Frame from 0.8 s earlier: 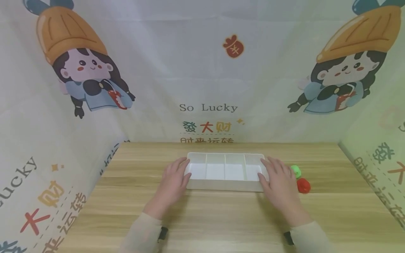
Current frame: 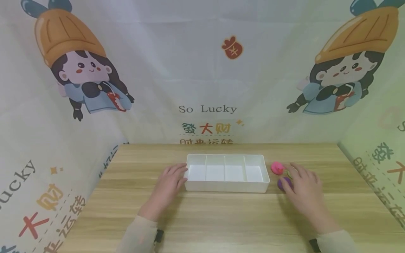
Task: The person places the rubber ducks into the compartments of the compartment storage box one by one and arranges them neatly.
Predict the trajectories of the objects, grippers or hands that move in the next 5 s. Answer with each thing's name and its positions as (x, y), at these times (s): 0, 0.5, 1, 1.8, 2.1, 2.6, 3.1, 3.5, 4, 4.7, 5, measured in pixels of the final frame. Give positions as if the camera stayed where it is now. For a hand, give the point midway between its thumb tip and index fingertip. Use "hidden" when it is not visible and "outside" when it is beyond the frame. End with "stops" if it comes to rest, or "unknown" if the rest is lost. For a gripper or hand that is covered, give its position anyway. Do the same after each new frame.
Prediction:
red rubber duck: (303, 186) (303, 186) (303, 186) (303, 186) (302, 186) (303, 186) (303, 183) (301, 180) (297, 177) (287, 175) (284, 174)
right hand: (272, 168) (283, 171) (287, 176) (291, 182) (292, 183) (291, 182) (290, 179) (289, 176) (285, 172) (276, 172) (273, 171)

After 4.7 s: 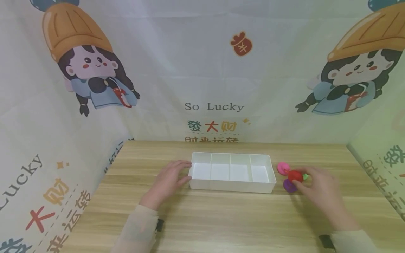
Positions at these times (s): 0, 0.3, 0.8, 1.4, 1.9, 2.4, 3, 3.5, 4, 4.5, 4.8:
red rubber duck: (295, 176) (291, 175) (283, 169) (273, 168) (265, 167) (255, 167) (247, 166) (241, 166) (233, 166) (224, 166) (220, 165)
right hand: (283, 173) (280, 172) (272, 166) (263, 165) (256, 165) (246, 164) (238, 164) (232, 164) (225, 163) (216, 163) (212, 163)

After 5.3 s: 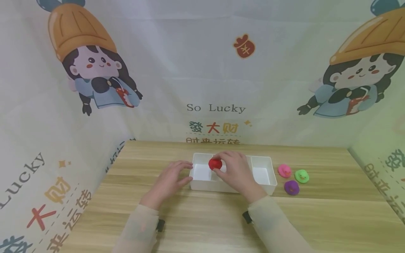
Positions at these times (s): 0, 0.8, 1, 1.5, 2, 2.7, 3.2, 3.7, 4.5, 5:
red rubber duck: (215, 164) (204, 165) (203, 166) (202, 169) stops
right hand: (208, 162) (198, 162) (197, 163) (196, 166) (195, 166) (195, 168) (195, 169) (194, 166) (201, 164) (206, 165)

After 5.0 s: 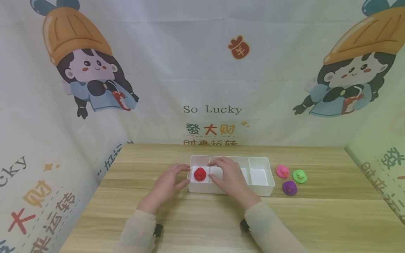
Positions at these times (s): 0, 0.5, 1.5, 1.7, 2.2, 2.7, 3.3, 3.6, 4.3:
right hand: (203, 167) (209, 165) (224, 166) (227, 166) (233, 166) (242, 167) (249, 167) (253, 168) (263, 169)

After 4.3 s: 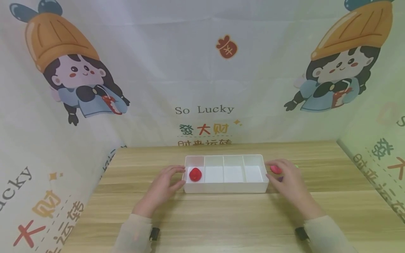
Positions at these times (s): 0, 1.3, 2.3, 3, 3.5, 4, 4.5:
purple rubber duck: (285, 183) (285, 183) (284, 183) (284, 181) (283, 176) (282, 176) (280, 173)
right hand: (257, 166) (273, 176) (271, 180) (273, 176) (273, 172) (272, 171) (271, 169)

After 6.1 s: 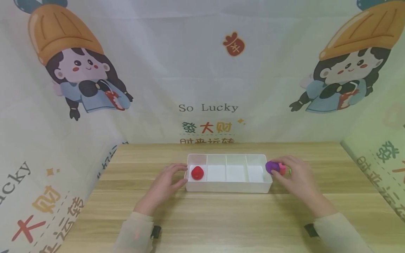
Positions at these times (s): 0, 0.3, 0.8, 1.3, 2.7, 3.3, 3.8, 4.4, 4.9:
purple rubber duck: (272, 167) (269, 167) (265, 167) (261, 167) (246, 167) (238, 169) (230, 169) (224, 168) (220, 167)
right hand: (263, 164) (260, 164) (256, 165) (252, 164) (238, 164) (230, 166) (223, 166) (217, 165) (213, 164)

